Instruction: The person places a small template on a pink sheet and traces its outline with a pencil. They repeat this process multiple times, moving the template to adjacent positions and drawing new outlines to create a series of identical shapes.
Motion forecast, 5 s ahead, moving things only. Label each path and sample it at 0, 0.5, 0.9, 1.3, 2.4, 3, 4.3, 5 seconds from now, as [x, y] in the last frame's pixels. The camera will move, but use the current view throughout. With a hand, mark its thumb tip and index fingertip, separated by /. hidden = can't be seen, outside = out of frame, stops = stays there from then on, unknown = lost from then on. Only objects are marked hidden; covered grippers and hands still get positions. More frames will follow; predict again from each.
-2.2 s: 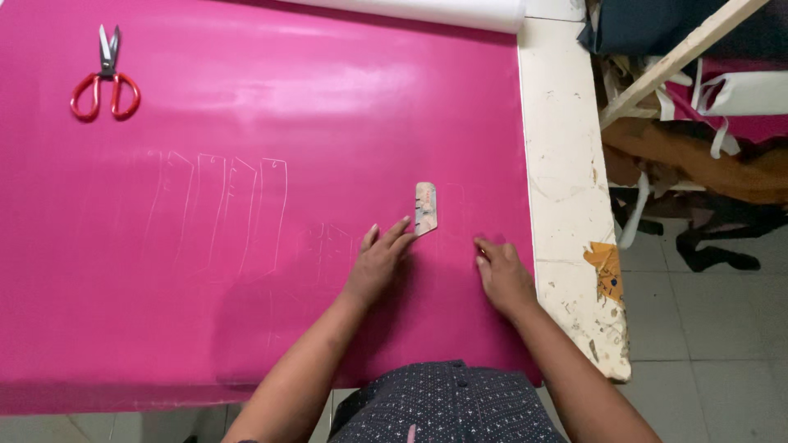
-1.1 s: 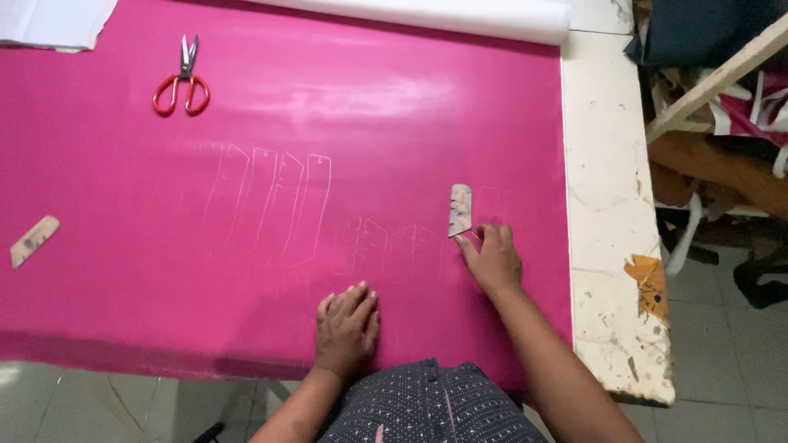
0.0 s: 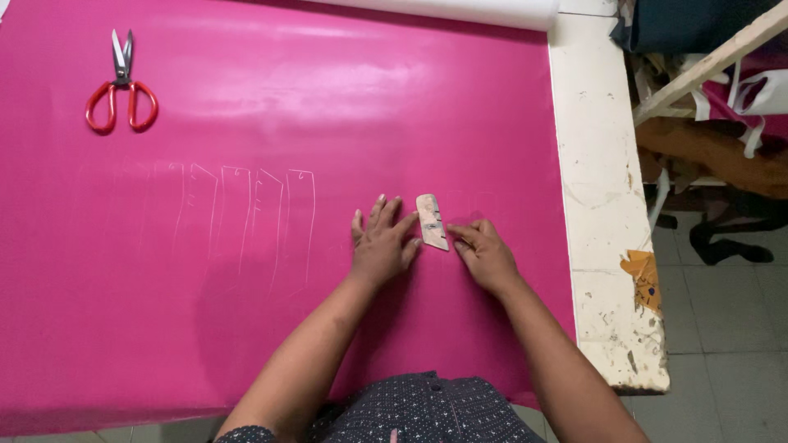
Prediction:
short thin yellow pencil: hidden hidden hidden hidden hidden [455, 220] [429, 186] [447, 207]
left hand: [417, 242]/[414, 215] [418, 238]/[414, 211] [417, 238]/[413, 211] [418, 237]/[414, 211] [418, 236]/[414, 210] [433, 253]/[428, 230] [440, 262]/[432, 233] [432, 257]/[435, 238]
right hand: [456, 244]/[449, 228] [451, 249]/[440, 226] [452, 250]/[443, 226] [451, 250]/[442, 228] [448, 252]/[443, 228] [454, 220]/[453, 212] [427, 186]/[430, 184] [447, 206]/[451, 203]

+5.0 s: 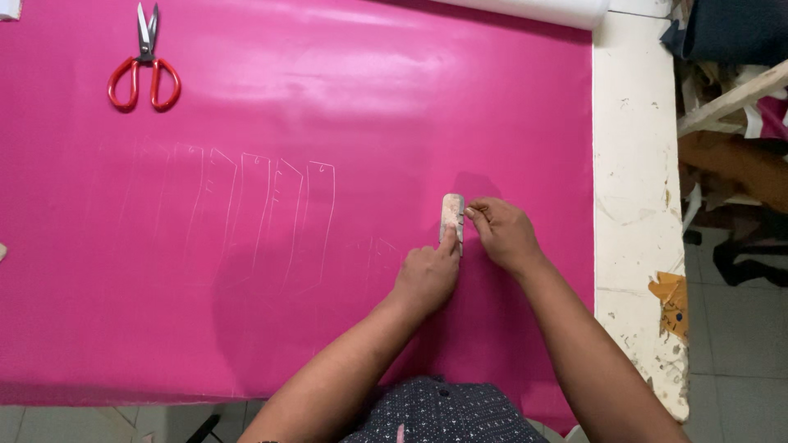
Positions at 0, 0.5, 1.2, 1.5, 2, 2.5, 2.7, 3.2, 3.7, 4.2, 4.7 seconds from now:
small beige notched template: [452, 223] [452, 222] [452, 222] [453, 223] [452, 224] [452, 224] [453, 224] [425, 218] stops
short thin yellow pencil: [468, 210] [466, 221] [470, 255] [466, 255] [471, 232] [466, 225] [495, 228] [461, 236] [446, 242] hidden hidden
left hand: [448, 261]/[453, 241] [442, 252]/[452, 234] [437, 243]/[451, 237] [440, 246]/[451, 238] [440, 244]/[448, 238] [440, 240]/[442, 238] [439, 243]/[440, 239] [392, 230]/[393, 214] [409, 242]/[409, 220] stops
right hand: [469, 209]/[472, 206] [468, 221]/[471, 218] [472, 256]/[476, 250] [469, 256]/[470, 252] [475, 234]/[474, 232] [474, 228]/[470, 226] [488, 229]/[476, 231] [455, 241]/[447, 223] [446, 255]/[434, 224] [441, 259]/[434, 228] [441, 259]/[436, 230]

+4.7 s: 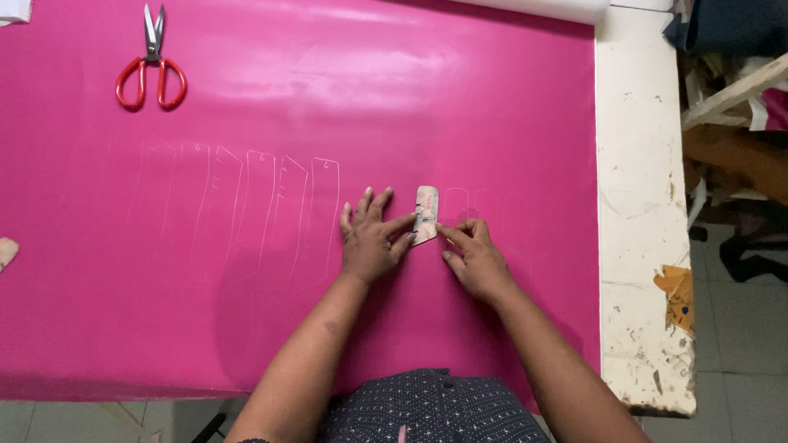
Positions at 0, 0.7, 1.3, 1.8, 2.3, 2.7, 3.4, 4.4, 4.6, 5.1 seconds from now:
left hand: [414, 239]/[413, 219] [413, 238]/[412, 218] [444, 270]/[430, 239] [443, 278]/[443, 272] [443, 266]/[433, 233] [446, 263]/[439, 245] [433, 250]/[436, 236] [421, 235]/[429, 237] [420, 238]/[427, 233] [419, 234]/[425, 216]
right hand: [445, 256]/[440, 226] [445, 255]/[441, 227] [431, 212]/[433, 207] [414, 227]/[417, 224] [417, 215]/[420, 212] [425, 200]/[428, 197] [426, 192]/[432, 192] [452, 222]/[455, 219] [452, 233]/[455, 230] [448, 233]/[447, 232]

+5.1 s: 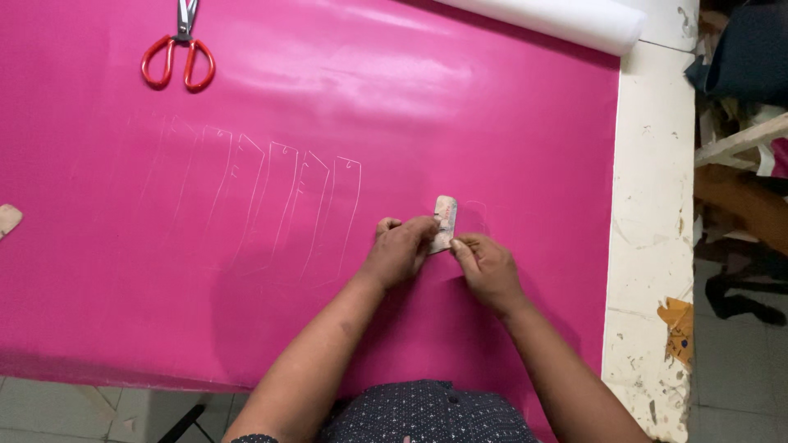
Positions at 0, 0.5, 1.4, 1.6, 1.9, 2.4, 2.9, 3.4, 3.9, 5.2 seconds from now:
small beige notched template: [443, 223] [443, 224] [414, 219] [413, 218] [413, 217] [414, 216] [413, 216] [415, 215] stops
short thin yellow pencil: hidden hidden [451, 241] [435, 242] [434, 243] [433, 243] [434, 245] [441, 240] [405, 214] [436, 197]
left hand: [429, 242]/[437, 225] [425, 244]/[430, 235] [394, 234]/[394, 212] [398, 235]/[401, 214] [397, 235]/[400, 215] [398, 234]/[400, 213] [399, 234]/[401, 214] [412, 244]/[412, 234] [427, 266]/[417, 232] [423, 254]/[422, 235]
right hand: [458, 245]/[457, 243] [460, 229]/[461, 226] [444, 246]/[441, 228] [436, 259]/[428, 229] [434, 260]/[426, 227] [433, 262]/[427, 230] [431, 261]/[425, 231] [432, 248]/[431, 229] [404, 215]/[406, 217] [434, 196]/[438, 195]

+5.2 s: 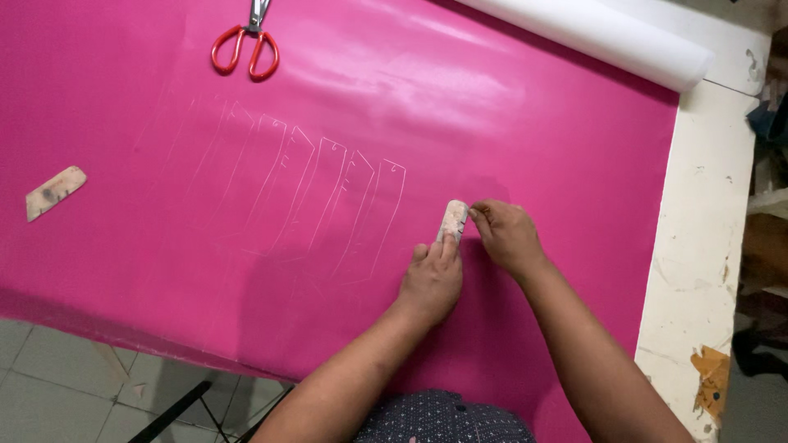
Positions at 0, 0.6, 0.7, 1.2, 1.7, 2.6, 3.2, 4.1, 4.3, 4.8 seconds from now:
small beige notched template: [452, 226] [454, 227] [452, 228] [453, 229] [454, 228] [454, 230] [443, 229] [452, 230] [424, 222] [418, 228]
short thin yellow pencil: [472, 210] [466, 231] [466, 229] [461, 248] [459, 264] [464, 234] [470, 242] [479, 253] [473, 247] [444, 254]
left hand: [451, 266]/[451, 246] [448, 252]/[453, 244] [447, 249]/[451, 246] [442, 240]/[447, 233] [440, 243]/[445, 241] [437, 246]/[443, 242] [425, 240]/[426, 227] [436, 247]/[437, 237] [407, 236]/[412, 230] [399, 236]/[406, 217]
right hand: [470, 209]/[474, 208] [466, 233]/[469, 230] [468, 232]/[470, 228] [464, 251]/[464, 245] [462, 266]/[462, 262] [465, 236]/[467, 232] [472, 274]/[470, 260] [459, 256]/[467, 243] [457, 253]/[457, 237] [436, 265]/[437, 237]

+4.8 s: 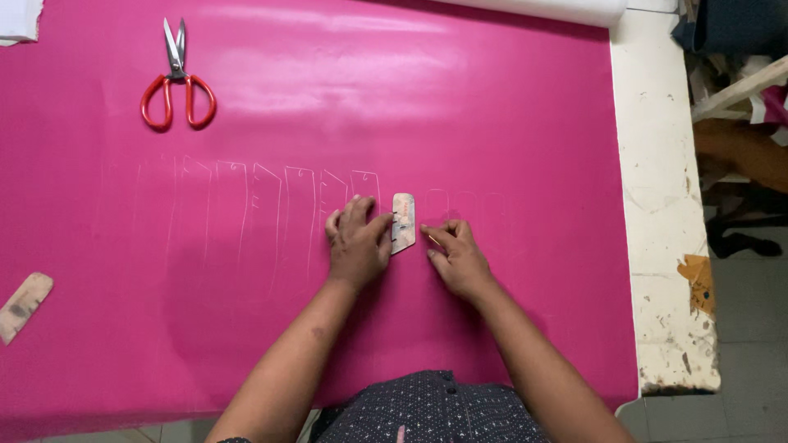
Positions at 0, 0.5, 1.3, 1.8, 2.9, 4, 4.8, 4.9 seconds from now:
small beige notched template: [403, 223] [408, 216] [407, 217] [408, 217] [420, 215] stops
short thin yellow pencil: [435, 240] [432, 237] [432, 241] [433, 242] [405, 230] [411, 209] [415, 185] [416, 186]
left hand: [387, 236]/[389, 216] [397, 235]/[396, 210] [396, 237]/[396, 210] [398, 237]/[396, 210] [430, 283]/[429, 274] [433, 268]/[428, 238] [416, 240]/[423, 234] [416, 241]/[422, 240]
right hand: [430, 253]/[424, 226] [432, 257]/[423, 223] [428, 258]/[421, 225] [428, 259]/[422, 226] [401, 233]/[404, 230] [410, 207]/[414, 207] [412, 183]/[417, 184] [414, 183]/[418, 184]

